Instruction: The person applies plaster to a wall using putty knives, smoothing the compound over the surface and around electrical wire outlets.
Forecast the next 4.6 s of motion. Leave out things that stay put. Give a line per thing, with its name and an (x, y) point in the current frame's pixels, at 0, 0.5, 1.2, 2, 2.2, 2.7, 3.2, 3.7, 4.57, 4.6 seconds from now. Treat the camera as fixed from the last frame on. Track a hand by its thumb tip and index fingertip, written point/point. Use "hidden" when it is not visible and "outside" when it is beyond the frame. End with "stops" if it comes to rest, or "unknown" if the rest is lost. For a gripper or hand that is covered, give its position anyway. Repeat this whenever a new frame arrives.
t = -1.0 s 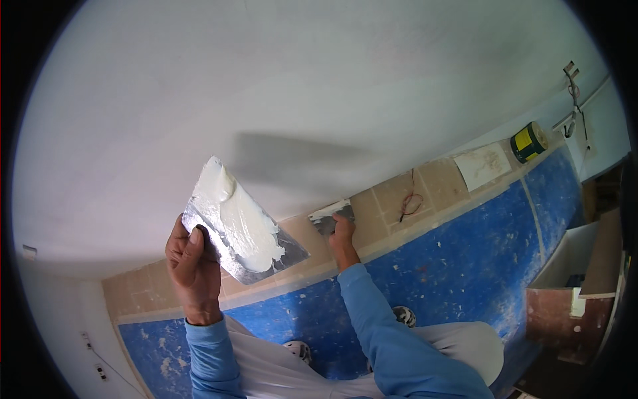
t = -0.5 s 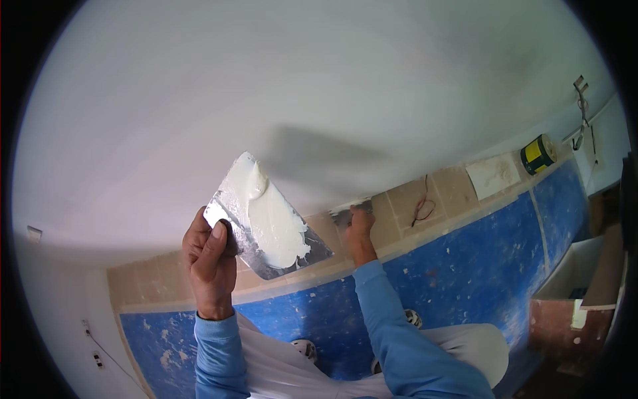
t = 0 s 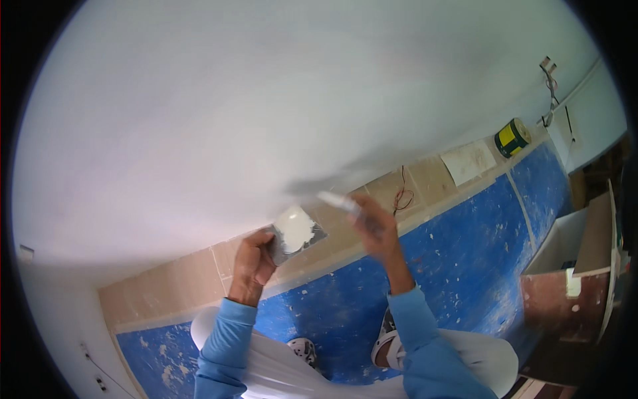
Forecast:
wide metal putty blade loaded with plaster: (294, 233) (261, 235) (254, 234) (274, 229) (280, 229) (290, 232) (295, 236) (256, 241) (270, 233) (272, 231)
small metal putty knife: (349, 209) (314, 248) (306, 214) (364, 187) (383, 177) (432, 158) (416, 173) (368, 185) (320, 203) (314, 211)
left hand: (267, 233)/(279, 224) (229, 230)/(241, 209) (216, 227)/(227, 206) (234, 221)/(243, 199) (240, 221)/(248, 199) (249, 223)/(258, 203) (254, 226)/(265, 203) (215, 234)/(225, 209) (239, 237)/(242, 217) (244, 234)/(247, 215)
right hand: (354, 218)/(347, 199) (318, 249)/(313, 241) (318, 211)/(312, 207) (375, 185)/(368, 183) (388, 177)/(382, 176) (441, 155)/(436, 152) (422, 174)/(424, 162) (367, 191)/(369, 173) (322, 218)/(322, 194) (317, 227)/(316, 197)

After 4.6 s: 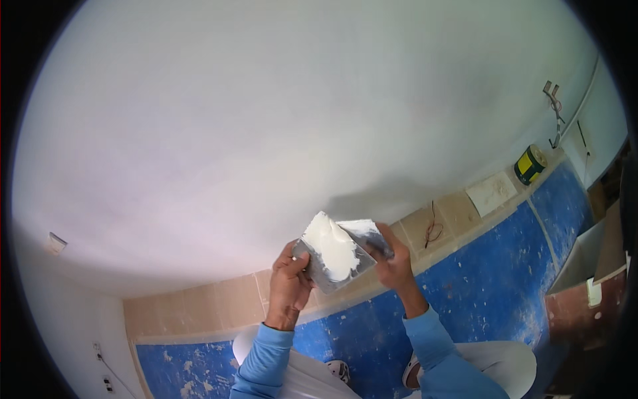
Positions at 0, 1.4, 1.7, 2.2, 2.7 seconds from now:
wide metal putty blade loaded with plaster: (330, 253) (331, 261) (331, 259) (325, 258) (303, 255)
small metal putty knife: (365, 237) (433, 203) (406, 218) (443, 195) (400, 219)
left hand: (306, 255)/(308, 239) (307, 259)/(312, 246) (305, 260)/(308, 246) (299, 256)/(302, 241) (275, 253)/(275, 236)
right hand: (367, 252)/(367, 226) (434, 211)/(441, 198) (407, 223)/(411, 210) (443, 204)/(443, 190) (399, 233)/(401, 213)

